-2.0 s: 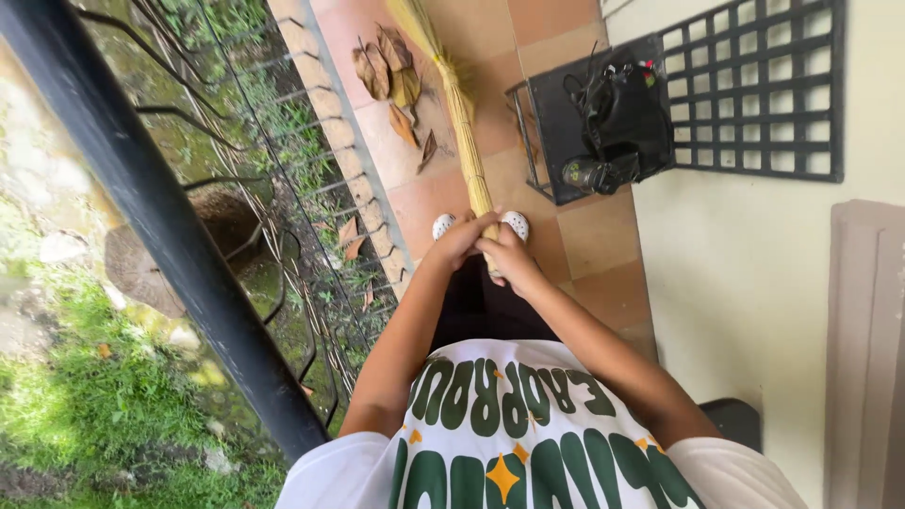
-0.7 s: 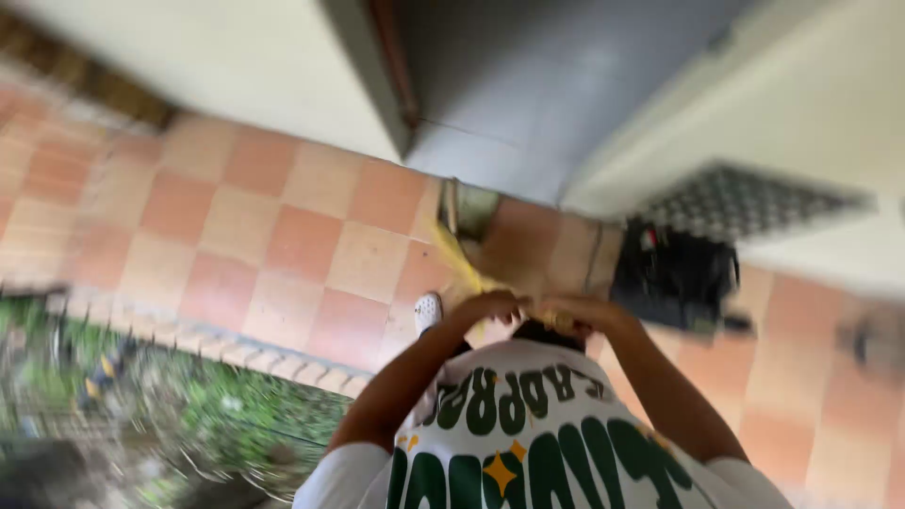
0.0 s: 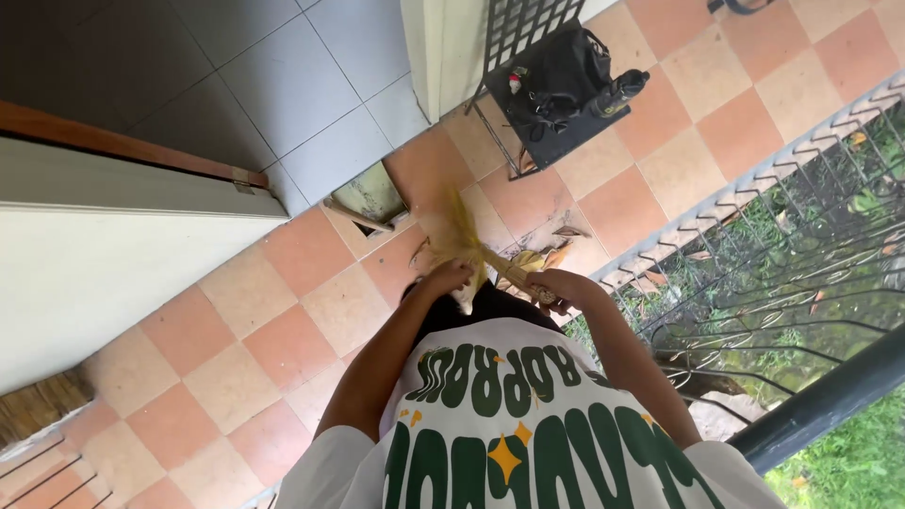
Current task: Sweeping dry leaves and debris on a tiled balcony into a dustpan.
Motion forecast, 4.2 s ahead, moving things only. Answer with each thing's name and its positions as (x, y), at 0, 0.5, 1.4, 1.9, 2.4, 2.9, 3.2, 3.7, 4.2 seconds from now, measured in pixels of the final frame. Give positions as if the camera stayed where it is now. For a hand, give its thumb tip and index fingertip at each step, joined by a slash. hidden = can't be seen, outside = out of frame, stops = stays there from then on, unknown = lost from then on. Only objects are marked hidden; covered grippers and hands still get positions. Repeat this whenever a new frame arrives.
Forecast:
yellow straw broom: (488, 256) (503, 237) (463, 129) (428, 141) (412, 135) (451, 121) (453, 127) (433, 119) (433, 119)
black metal lattice-back chair: (544, 78) (544, 78) (544, 78) (544, 78) (544, 78) (544, 78) (544, 78) (550, 48) (539, 58)
left hand: (473, 270)/(471, 272) (441, 249)/(435, 248) (528, 75)/(524, 59) (469, 49)/(446, 66) (438, 63)/(430, 66) (424, 37)/(438, 32) (451, 66)/(442, 71) outside outside
right hand: (524, 280)/(533, 302) (524, 275)/(513, 299) (599, 88)/(597, 73) (494, 25)/outside (439, 33)/(427, 23) (431, 30)/(424, 28) (452, 48)/(445, 45) (593, 108)/(586, 111) (594, 130)/(589, 138)

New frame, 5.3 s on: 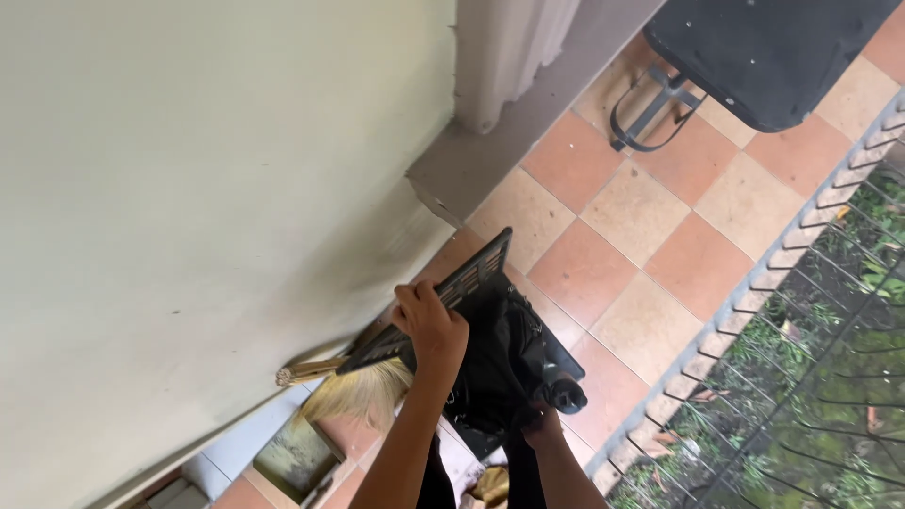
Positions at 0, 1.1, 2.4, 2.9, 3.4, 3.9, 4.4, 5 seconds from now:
yellow straw broom: (346, 379) (346, 379) (372, 379) (392, 437) (403, 476) (442, 340) (457, 369) (456, 393)
black metal lattice-back chair: (478, 339) (529, 279) (543, 296) stops
black bag: (498, 361) (557, 294) (564, 292) (564, 292) (564, 292) (564, 292) (564, 292) hidden
dark water bottle: (563, 392) (635, 310) (629, 308) (629, 308) (629, 308) (629, 308) hidden hidden
left hand: (441, 319)/(437, 289) (516, 236)/(519, 199) (292, 407)/(292, 423) outside outside outside outside outside
right hand: (534, 403)/(530, 404) (593, 339)/(593, 332) (376, 451)/(371, 443) outside outside (435, 508)/(450, 481) outside outside

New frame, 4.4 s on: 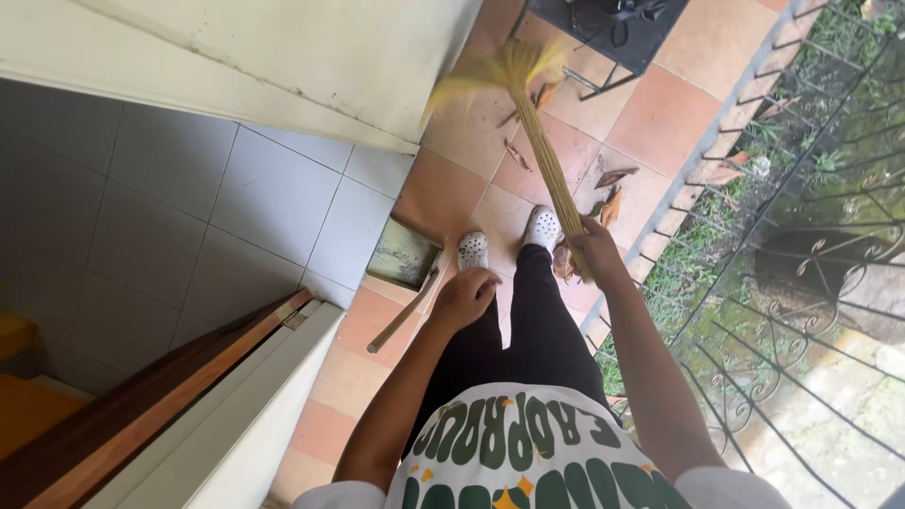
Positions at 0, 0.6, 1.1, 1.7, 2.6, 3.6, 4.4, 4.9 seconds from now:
yellow straw broom: (527, 113) (546, 141) (547, 177) (747, 218) (588, 278) (542, 301) (483, 249) (611, 242)
long-handled metal dustpan: (404, 254) (404, 254) (404, 254) (404, 254) (404, 254) (428, 270) (434, 251) (448, 239)
left hand: (493, 288)/(497, 284) (527, 247)/(515, 246) (545, 281)/(534, 279) (589, 319)/(579, 313) (412, 349)/(373, 369) (387, 373)/(389, 366) (405, 331)/(411, 330) (457, 304)/(454, 303)
right hand: (571, 237)/(575, 216) (573, 257)/(577, 244) (568, 261)/(567, 253) (716, 332)/(705, 325) (615, 407)/(620, 394) (553, 422)/(559, 402) (515, 332)/(526, 314) (641, 393)/(651, 366)

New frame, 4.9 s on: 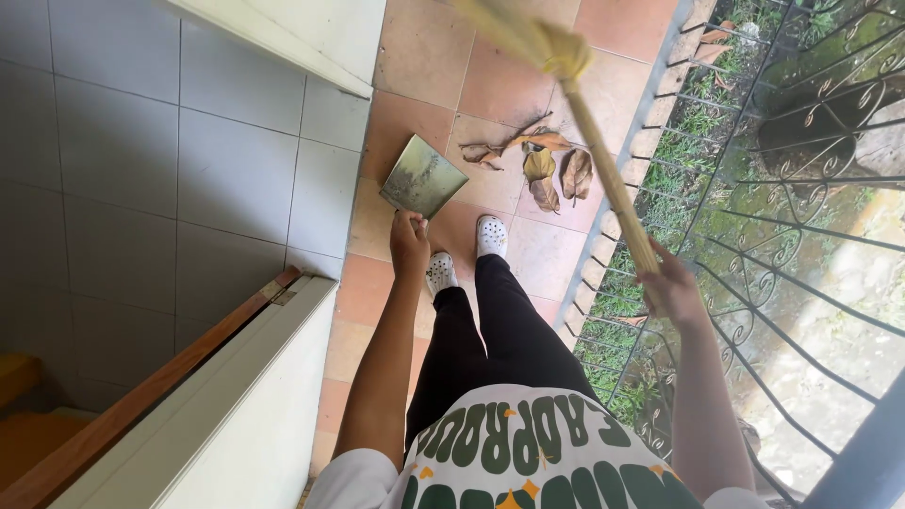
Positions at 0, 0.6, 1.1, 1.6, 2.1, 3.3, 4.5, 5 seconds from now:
yellow straw broom: (577, 102) (530, 148) (579, 171) (584, 238) (514, 200) (490, 197) (529, 217) (478, 193)
long-handled metal dustpan: (421, 180) (428, 165) (434, 156) (447, 144) (441, 153) (430, 170) (426, 171) (405, 209)
pile of dry leaves: (552, 167) (559, 176) (552, 175) (533, 182) (467, 156) (446, 169) (418, 196) (376, 292)
left hand: (424, 221)/(420, 220) (460, 190)/(455, 188) (477, 205)/(472, 203) (474, 196)/(471, 193) (463, 197)/(460, 194) (449, 194)/(447, 190) (391, 231)/(386, 229) (372, 338)/(369, 340)
right hand: (644, 270)/(651, 239) (535, 219)/(540, 213) (626, 331)/(627, 305) (552, 314)/(560, 310) (536, 294)/(533, 281) (564, 292)/(557, 278) (674, 299)/(651, 279) (589, 276)/(584, 250)

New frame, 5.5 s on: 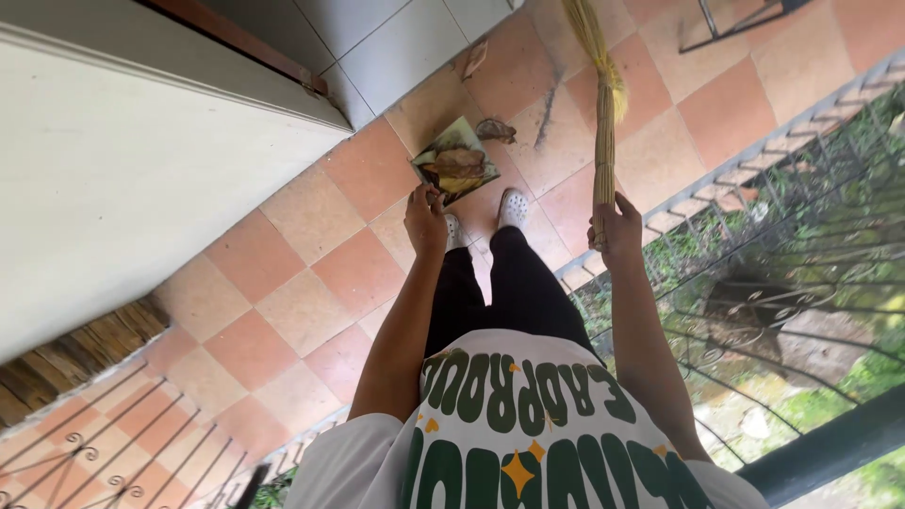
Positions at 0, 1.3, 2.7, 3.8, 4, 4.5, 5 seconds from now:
yellow straw broom: (605, 106) (546, 121) (473, 143) (133, 471) (119, 478) (103, 414) (26, 485)
long-handled metal dustpan: (454, 163) (473, 152) (416, 199) (253, 414) (237, 435) (178, 451) (169, 447)
pile of dry leaves: (457, 167) (478, 146) (411, 204) (255, 420) (241, 439) (184, 455) (175, 450)
left hand: (441, 194)/(437, 195) (471, 181)/(467, 180) (402, 253)/(398, 254) (286, 430)/(282, 439) (273, 447)/(272, 456) (231, 460)/(226, 469) (224, 458)/(220, 467)
right hand: (602, 203)/(618, 194) (676, 180)/(658, 160) (631, 217)/(614, 183) (218, 410)/(187, 405) (190, 413)/(164, 408) (129, 357)/(114, 355) outside

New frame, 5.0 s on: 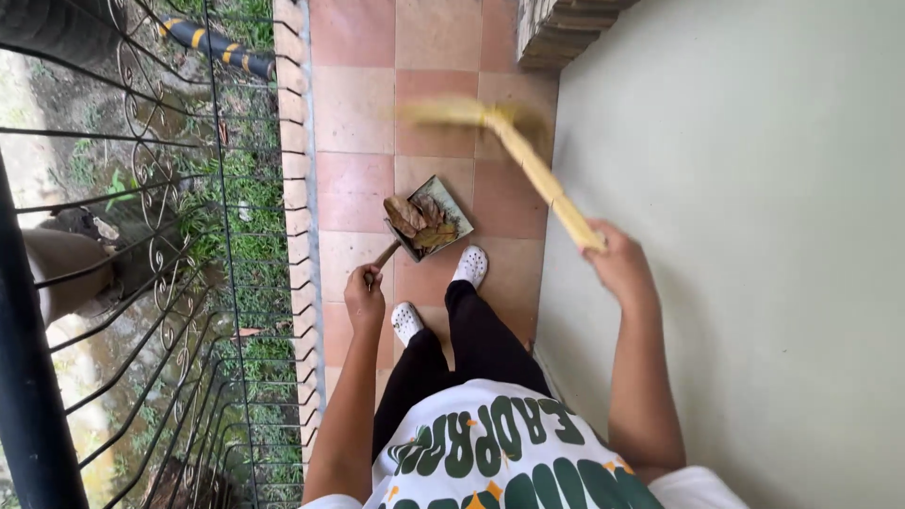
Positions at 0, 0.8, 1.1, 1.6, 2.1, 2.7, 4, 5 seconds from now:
yellow straw broom: (509, 137) (512, 279) (533, 286) (499, 334) (534, 433) (523, 467) (492, 459) (489, 480)
long-handled metal dustpan: (428, 218) (437, 241) (451, 272) (468, 352) (485, 432) (470, 464) (454, 405) (523, 449)
pile of dry leaves: (421, 222) (432, 239) (445, 268) (467, 347) (485, 426) (466, 463) (451, 404) (518, 447)
left hand: (381, 274)/(376, 273) (395, 266)/(390, 266) (414, 283)/(412, 283) (434, 345)/(435, 345) (461, 412)/(464, 417) (433, 431)/(438, 438) (434, 372)/(436, 375) (528, 402)/(524, 405)
right hand: (584, 254)/(587, 227) (527, 358)/(535, 345) (504, 372)/(523, 357) (463, 401)/(476, 398) (477, 494)/(496, 484) outside outside (435, 487)/(436, 486)

